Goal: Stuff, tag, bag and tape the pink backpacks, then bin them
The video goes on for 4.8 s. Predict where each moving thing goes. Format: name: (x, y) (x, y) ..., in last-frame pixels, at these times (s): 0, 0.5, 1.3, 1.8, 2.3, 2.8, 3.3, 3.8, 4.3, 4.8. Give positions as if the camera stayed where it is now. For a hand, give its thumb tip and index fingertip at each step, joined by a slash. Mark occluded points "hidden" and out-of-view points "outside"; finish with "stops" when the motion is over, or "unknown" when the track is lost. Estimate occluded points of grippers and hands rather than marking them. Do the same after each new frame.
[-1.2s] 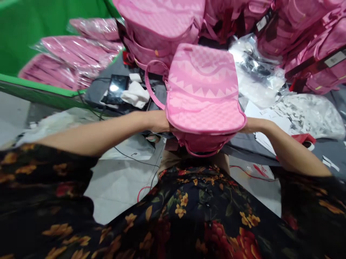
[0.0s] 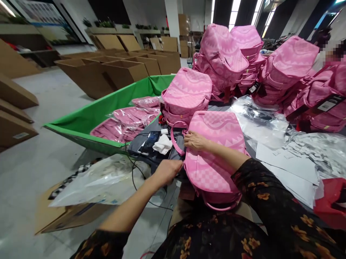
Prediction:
pink patterned backpack: (217, 157) (216, 141) (222, 155) (222, 141) (219, 140) (223, 142) (225, 144) (240, 147) (209, 142) (209, 137)
left hand: (180, 167)/(177, 172) (230, 174)/(229, 181) (222, 186)/(235, 178) (235, 179)/(238, 174) (250, 184)/(243, 187) (237, 195)/(233, 193) (226, 192)/(231, 190) unknown
right hand: (187, 146)/(188, 147) (219, 153)/(213, 150) (263, 173)/(259, 172) (251, 174)/(250, 169) (241, 185)/(239, 187) (220, 191)/(218, 191) (245, 198)/(240, 191) (259, 189)/(260, 189) (185, 187)/(182, 185) (282, 175)/(287, 178)

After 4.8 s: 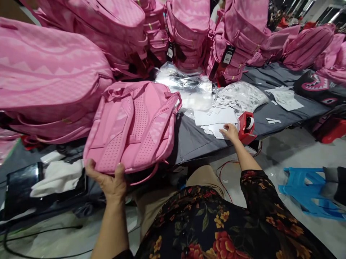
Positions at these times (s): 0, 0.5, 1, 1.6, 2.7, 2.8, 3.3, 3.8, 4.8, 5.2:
pink patterned backpack: (135, 128) (135, 127) (135, 127) (133, 125) (132, 125) (131, 124) (131, 124) (128, 124) stops
small white wrapping paper: (221, 132) (224, 131) (203, 155) (193, 167) (170, 166) (169, 166) (167, 164) (162, 170) stops
left hand: (126, 165)/(91, 160) (142, 172)/(135, 169) (202, 158)/(201, 157) (168, 170)/(162, 165) (161, 168)/(158, 164) (162, 166)/(162, 161) (161, 159)/(160, 160) unknown
right hand: (219, 128)/(223, 128) (225, 124)/(227, 126) (202, 160)/(203, 154) (192, 158)/(192, 160) (164, 161)/(166, 160) (163, 162)/(166, 160) (161, 153)/(168, 154) (166, 165)/(162, 165) (163, 169)/(164, 165) (161, 161)/(166, 163)

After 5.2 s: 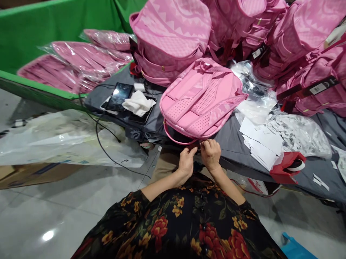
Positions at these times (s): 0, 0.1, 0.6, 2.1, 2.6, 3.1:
small white wrapping paper: (198, 149) (200, 148) (206, 154) (205, 158) (204, 154) (202, 154)
left hand: (200, 146)/(197, 145) (202, 145)/(200, 143) (206, 146)/(202, 145) (207, 147)/(200, 145) (208, 147)/(205, 143) (203, 143)/(201, 141)
right hand: (202, 141)/(202, 146) (202, 141)/(203, 145) (222, 143)/(221, 144) (248, 152)/(246, 160) (204, 143)/(204, 143) (205, 144)/(202, 145)

